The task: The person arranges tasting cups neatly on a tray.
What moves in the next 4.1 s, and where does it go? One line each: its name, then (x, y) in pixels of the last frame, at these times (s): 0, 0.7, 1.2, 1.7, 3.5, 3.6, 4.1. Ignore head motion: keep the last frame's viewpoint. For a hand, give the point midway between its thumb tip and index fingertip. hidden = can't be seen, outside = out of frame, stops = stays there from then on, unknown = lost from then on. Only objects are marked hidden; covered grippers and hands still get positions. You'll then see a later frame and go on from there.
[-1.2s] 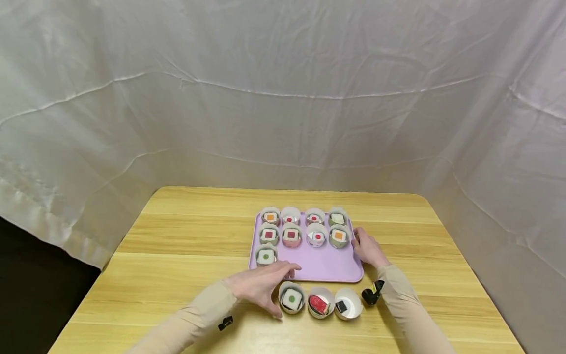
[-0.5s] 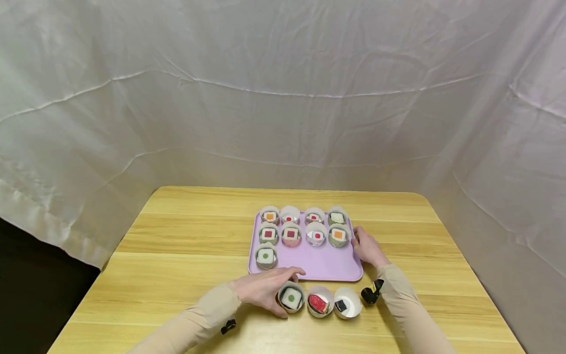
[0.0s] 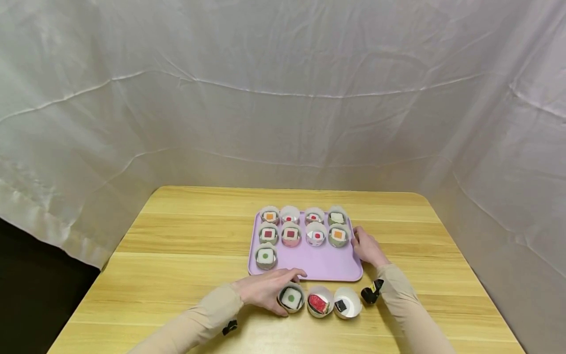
white cup with green-centered sushi roll: (291, 298) (292, 299) (292, 299) (292, 296) (294, 268) (295, 265) hidden
left hand: (299, 296) (300, 293) (300, 294) (300, 291) (300, 260) (301, 258) unknown

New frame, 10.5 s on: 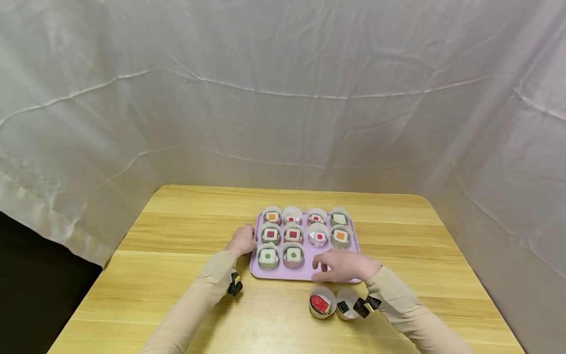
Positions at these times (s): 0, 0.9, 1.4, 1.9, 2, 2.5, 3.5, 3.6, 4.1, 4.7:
white cup with red nigiri sushi: (323, 303) (323, 303) (323, 303) (323, 303) (323, 303) (323, 303) (322, 276) (321, 273) (323, 264) (324, 257)
right hand: (315, 275) (309, 300) (308, 307) (311, 311) (312, 310) (316, 309) (317, 280) (318, 277) (318, 265) (321, 258)

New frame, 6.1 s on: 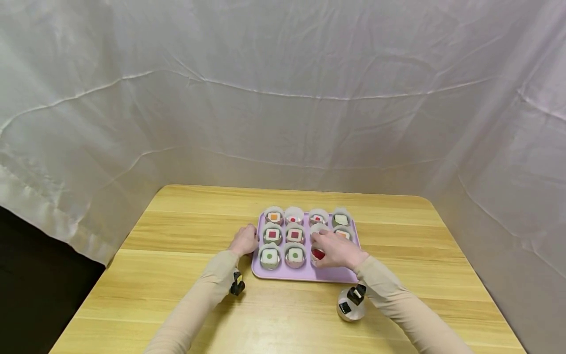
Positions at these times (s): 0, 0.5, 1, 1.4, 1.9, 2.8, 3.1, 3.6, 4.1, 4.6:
right hand: (319, 255) (318, 256) (319, 256) (319, 256) (319, 256) (328, 262) (331, 269) (336, 284) (335, 293) (335, 302)

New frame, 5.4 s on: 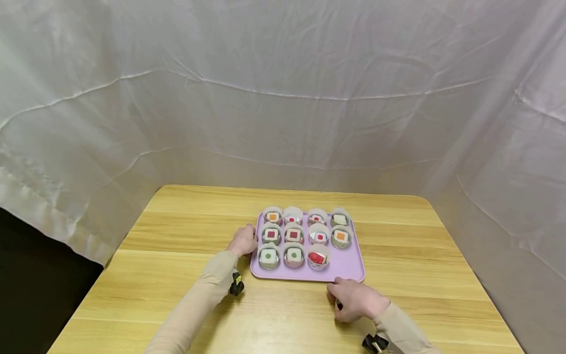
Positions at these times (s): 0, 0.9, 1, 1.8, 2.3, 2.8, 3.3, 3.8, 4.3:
white cup with black-banded sushi: (349, 305) (349, 303) (349, 300) (351, 288) (351, 279) (351, 270) (350, 265) (348, 260) hidden
right hand: (339, 310) (339, 307) (339, 307) (343, 291) (343, 283) (343, 274) (339, 262) (342, 264) unknown

